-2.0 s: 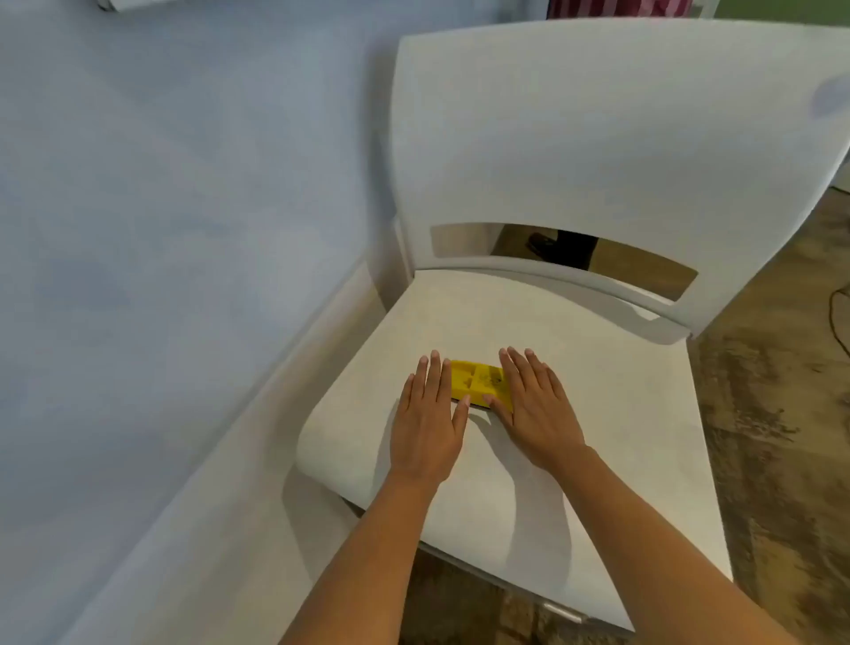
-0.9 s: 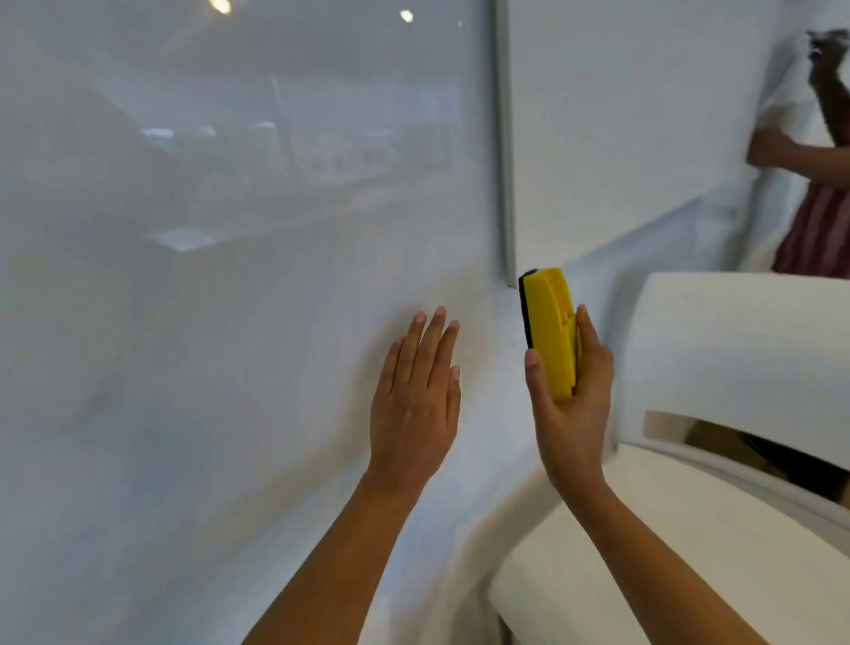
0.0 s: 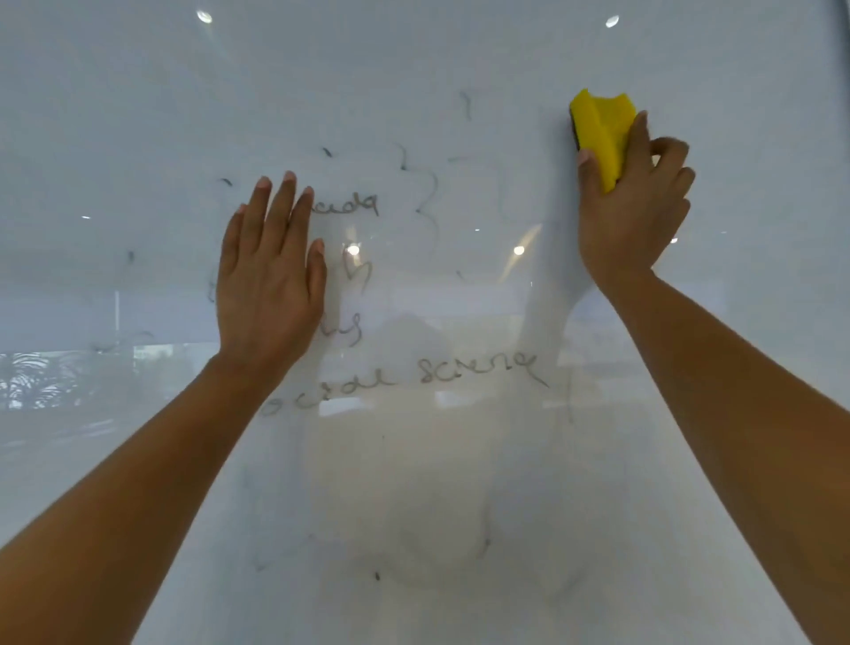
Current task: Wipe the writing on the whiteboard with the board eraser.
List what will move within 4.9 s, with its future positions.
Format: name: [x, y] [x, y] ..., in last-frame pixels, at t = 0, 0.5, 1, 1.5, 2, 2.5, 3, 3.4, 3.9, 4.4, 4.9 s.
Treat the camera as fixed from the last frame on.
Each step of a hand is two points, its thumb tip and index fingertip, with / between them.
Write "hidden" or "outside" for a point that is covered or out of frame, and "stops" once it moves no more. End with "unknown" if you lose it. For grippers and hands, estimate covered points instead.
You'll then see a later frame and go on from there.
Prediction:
yellow board eraser: [607, 138] [544, 93] [462, 97] [495, 71] [431, 106] [417, 112] [336, 128] [335, 79] [290, 94] [244, 104] [234, 104]
left hand: [309, 239]/[293, 188] [283, 250]/[260, 199] [284, 252]/[256, 200] [285, 252]/[256, 201] [286, 253]/[256, 203] [286, 253]/[256, 204] [281, 250]/[248, 198] [271, 250]/[236, 196] [94, 266]/[65, 219] [24, 298]/[23, 255] [27, 303]/[25, 259]
right hand: [590, 151]/[647, 113] [518, 127]/[564, 72] [458, 126]/[489, 63] [476, 112]/[504, 73] [428, 143]/[446, 91] [417, 167]/[429, 115] [353, 167]/[351, 111] [346, 122]/[352, 70] [286, 145]/[291, 89] [252, 148]/[256, 91] [238, 151]/[239, 93]

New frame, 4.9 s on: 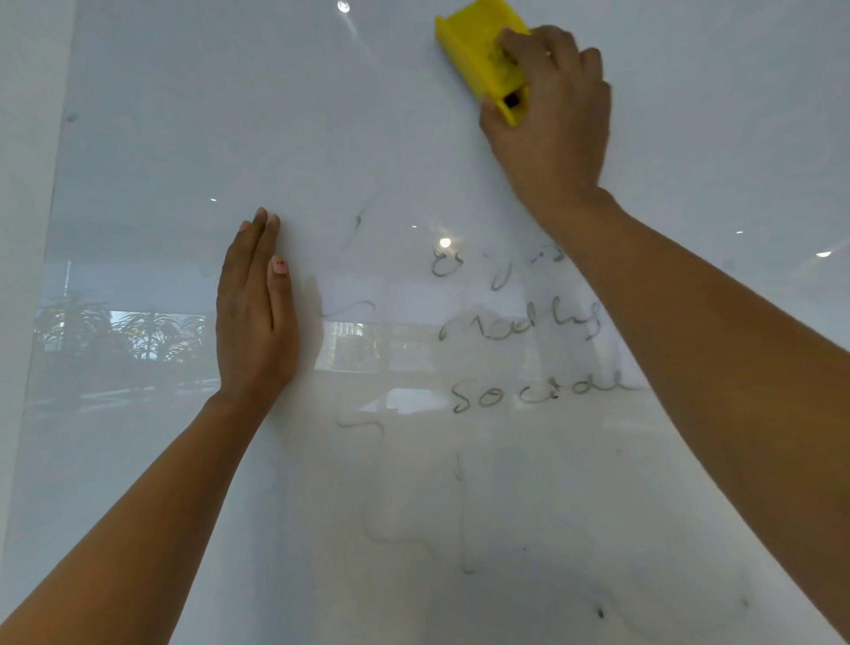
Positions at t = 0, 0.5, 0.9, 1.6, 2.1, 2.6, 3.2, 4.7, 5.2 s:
yellow board eraser: [487, 56] [446, 40] [366, 220] [411, 207] [368, 227] [407, 281] [256, 562] [460, 487] outside
left hand: [268, 261]/[263, 218] [264, 264]/[263, 218] [249, 265]/[240, 220] [243, 276]/[254, 236] [243, 297]/[262, 257] [227, 291]/[261, 260] [234, 294]/[266, 261] [339, 346]/[331, 289] [371, 371]/[358, 311]
right hand: [483, 109]/[495, 42] [464, 77]/[475, 7] [395, 257]/[376, 201] [417, 267]/[419, 209] [387, 278]/[385, 215] [419, 326]/[414, 271] [306, 576]/[255, 553] [476, 535]/[463, 478] outside/[481, 634]

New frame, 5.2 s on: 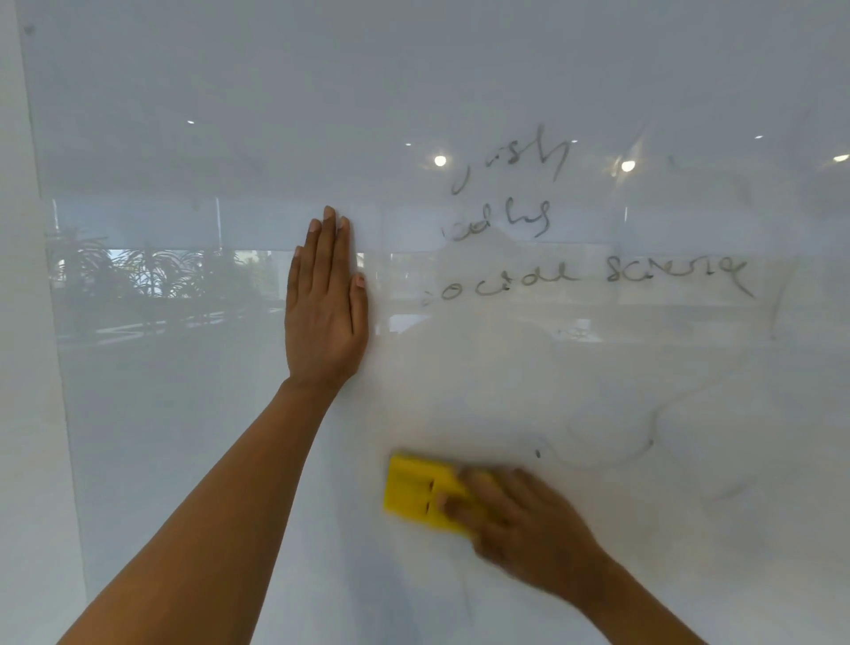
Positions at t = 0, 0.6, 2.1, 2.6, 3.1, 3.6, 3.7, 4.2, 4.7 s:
yellow board eraser: [442, 496] [430, 562] [460, 370] [418, 560] [408, 499] [528, 508] [594, 423] [620, 436] [497, 515]
right hand: [466, 500]/[444, 468] [456, 556]/[422, 533] [468, 405]/[468, 353] [448, 563]/[419, 540] [429, 529]/[406, 497] [549, 521]/[544, 484] [577, 452]/[613, 414] [616, 461]/[658, 435] [509, 550]/[507, 501]

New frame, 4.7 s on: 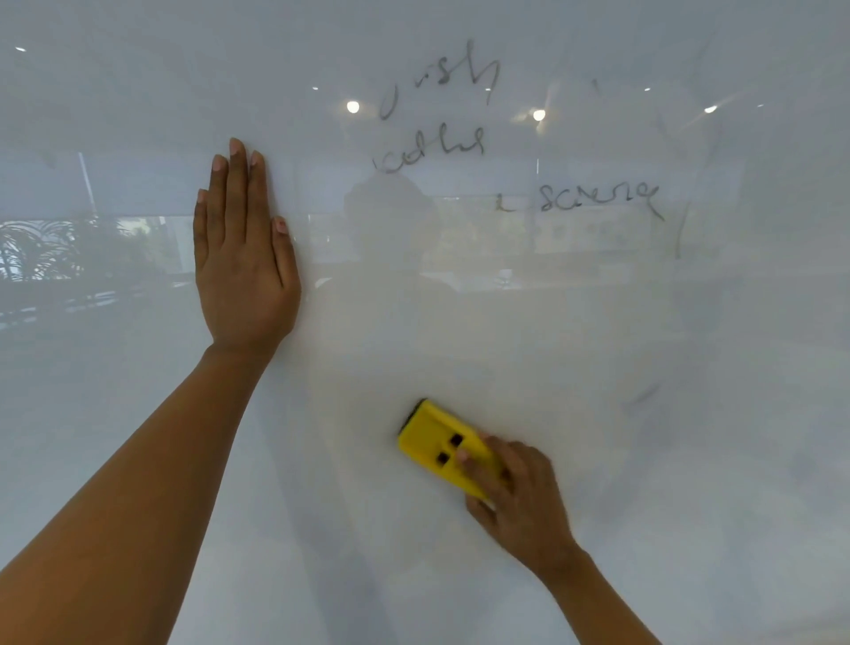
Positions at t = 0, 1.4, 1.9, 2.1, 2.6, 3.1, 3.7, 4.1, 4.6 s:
yellow board eraser: [452, 450] [529, 381] [588, 270] [542, 321] [620, 218] [675, 44] outside outside outside
right hand: [466, 478]/[460, 434] [536, 415]/[542, 373] [555, 325]/[589, 279] [565, 347]/[584, 297] [602, 266]/[641, 208] [627, 124]/[681, 58] [568, 87]/[608, 8] outside outside

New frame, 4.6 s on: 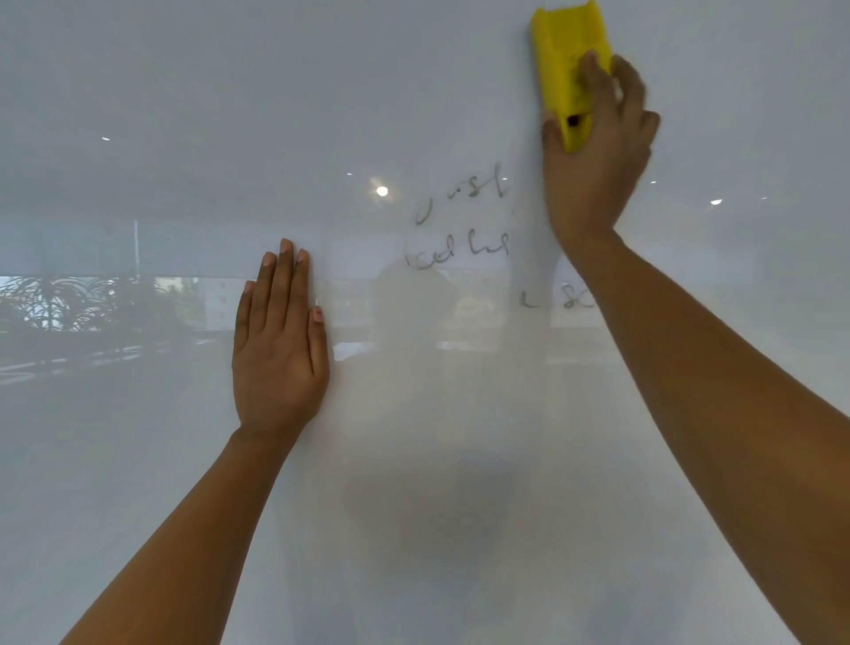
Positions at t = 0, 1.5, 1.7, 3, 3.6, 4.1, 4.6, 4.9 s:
yellow board eraser: [574, 70] [456, 439] [637, 284] [378, 185] [265, 227] [373, 338] [282, 412] outside
left hand: [307, 307]/[292, 251] [306, 309]/[291, 253] [305, 309]/[291, 253] [306, 311]/[291, 256] [178, 312]/[181, 267] [182, 303]/[226, 269] [232, 304]/[243, 259] [307, 350]/[301, 298]
right hand: [553, 114]/[590, 51] [498, 454]/[477, 414] [635, 319]/[667, 276] [413, 220]/[388, 174] [304, 274]/[270, 218] [432, 332]/[403, 302] [314, 438]/[271, 408] [341, 644]/outside

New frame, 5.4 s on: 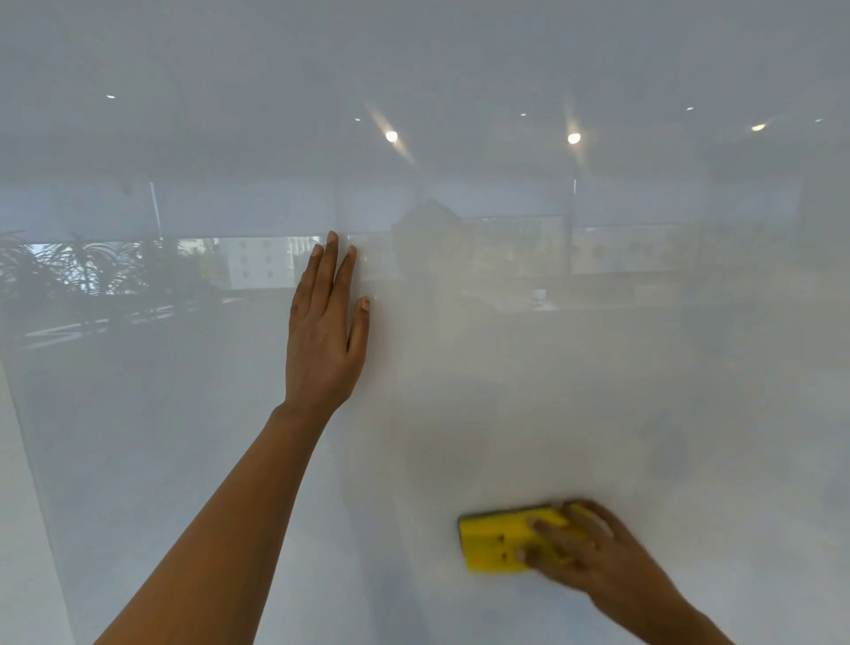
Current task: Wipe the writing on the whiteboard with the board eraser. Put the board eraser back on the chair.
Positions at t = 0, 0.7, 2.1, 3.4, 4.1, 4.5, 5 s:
yellow board eraser: [515, 539] [559, 190] [587, 298] [604, 444] outside outside outside
left hand: [360, 296]/[343, 247] [418, 256]/[401, 202] [417, 260]/[399, 207] [565, 420]/[560, 364] outside outside outside
right hand: [567, 536]/[522, 532] [544, 242]/[560, 182] [571, 334]/[600, 292] [625, 490]/[617, 437] outside outside outside

